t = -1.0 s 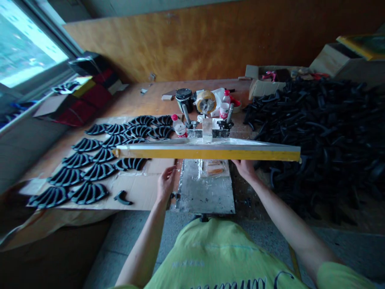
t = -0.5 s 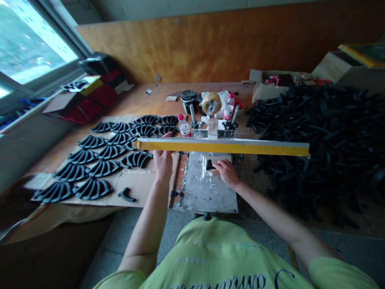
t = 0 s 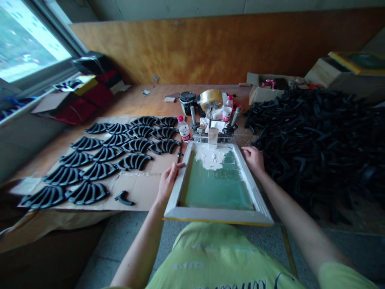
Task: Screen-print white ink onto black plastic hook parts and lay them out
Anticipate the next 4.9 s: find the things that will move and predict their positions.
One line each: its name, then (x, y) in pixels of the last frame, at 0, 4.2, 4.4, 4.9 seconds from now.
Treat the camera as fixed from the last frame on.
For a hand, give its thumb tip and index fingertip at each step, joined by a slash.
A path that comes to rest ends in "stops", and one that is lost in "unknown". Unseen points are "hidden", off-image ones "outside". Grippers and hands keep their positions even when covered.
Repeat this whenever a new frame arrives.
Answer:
screen-printing frame with yellow edge: (215, 181) (220, 151) (223, 147) (225, 145)
left hand: (177, 164)/(185, 164) (172, 140)/(181, 142) stops

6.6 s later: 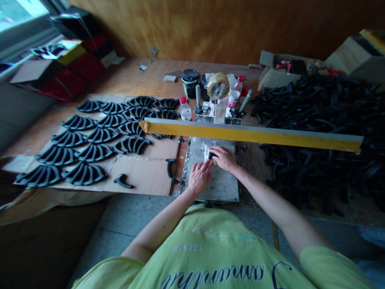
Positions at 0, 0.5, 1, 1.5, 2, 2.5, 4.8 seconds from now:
screen-printing frame with yellow edge: (239, 132) (239, 132) (239, 132) (231, 144) (215, 169) (216, 169) (231, 133)
small wooden squeegee: (220, 114) (220, 114) (220, 114) (220, 114) (218, 132) (217, 158) (226, 114)
left hand: (211, 172)/(213, 163) (209, 170)/(212, 163) (200, 159)/(201, 155) (166, 127)/(183, 129) (191, 166)/(186, 157) (190, 166)/(187, 158) (174, 121)/(181, 122)

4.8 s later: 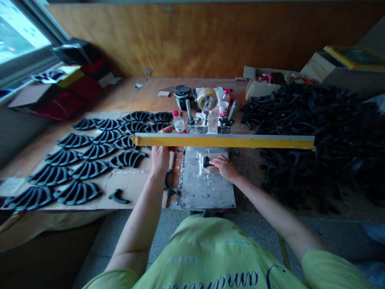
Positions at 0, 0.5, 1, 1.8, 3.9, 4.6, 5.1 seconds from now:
screen-printing frame with yellow edge: (220, 140) (211, 178) (210, 176) (212, 177) (212, 176) (214, 171) (223, 144)
small wooden squeegee: (213, 124) (213, 124) (206, 158) (209, 132) (204, 129) stops
black plastic hook: (209, 163) (155, 179) stops
left hand: (165, 133)/(173, 134) (180, 168)/(182, 163) (185, 173)/(183, 166) (176, 161)/(181, 159) (174, 158)/(182, 158) (173, 154)/(181, 155) (169, 135)/(174, 136)
right hand: (214, 166)/(208, 164) (232, 140)/(231, 133) (213, 159)/(210, 159) (216, 133)/(215, 122) unknown

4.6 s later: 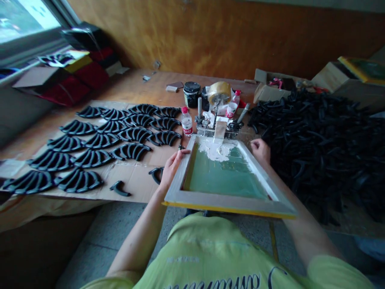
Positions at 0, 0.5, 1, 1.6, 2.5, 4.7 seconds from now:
screen-printing frame with yellow edge: (221, 173) (233, 146) (222, 173) (215, 176) (216, 178) (218, 177)
small wooden squeegee: (220, 131) (220, 131) (220, 131) (216, 152) (219, 134) (219, 133)
black plastic hook: hidden (212, 163) hidden hidden hidden (146, 179)
left hand: (183, 152)/(190, 153) (181, 132)/(186, 133) (184, 152)/(189, 154) (190, 169)/(187, 162) (185, 159)/(187, 156) (183, 158)/(190, 159)
right hand: (254, 140)/(251, 137) (213, 171)/(210, 161) unknown

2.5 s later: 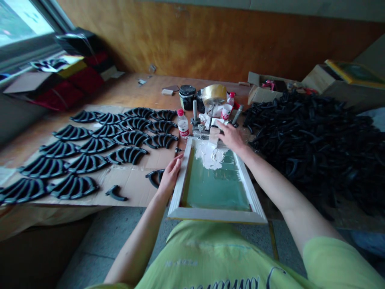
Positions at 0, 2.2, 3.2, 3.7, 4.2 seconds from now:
screen-printing frame with yellow edge: (214, 178) (215, 177) (212, 177) (221, 163) (226, 137)
small wooden squeegee: (214, 135) (215, 134) (210, 169) (214, 125) (214, 125)
left hand: (181, 160)/(184, 157) (180, 160)/(187, 160) (187, 173)/(184, 165) (170, 144)/(185, 146) (202, 168)/(204, 171)
right hand: (220, 134)/(219, 123) (238, 153)/(237, 151) (212, 169)/(210, 169) (240, 127)/(241, 121) (215, 168)/(215, 165)

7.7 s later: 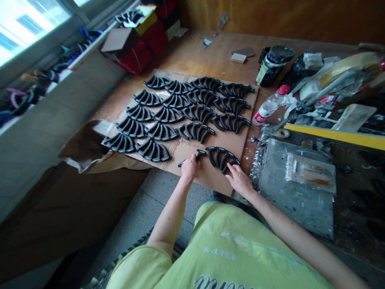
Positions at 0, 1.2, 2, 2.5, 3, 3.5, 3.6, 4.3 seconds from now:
black plastic hook: (182, 164) (183, 161) (192, 154) (189, 154) stops
left hand: (198, 162)/(196, 160) (189, 168)/(189, 166) (198, 162)/(195, 158) (196, 161)/(191, 159) (191, 159)/(190, 157) (188, 159)/(184, 156) stops

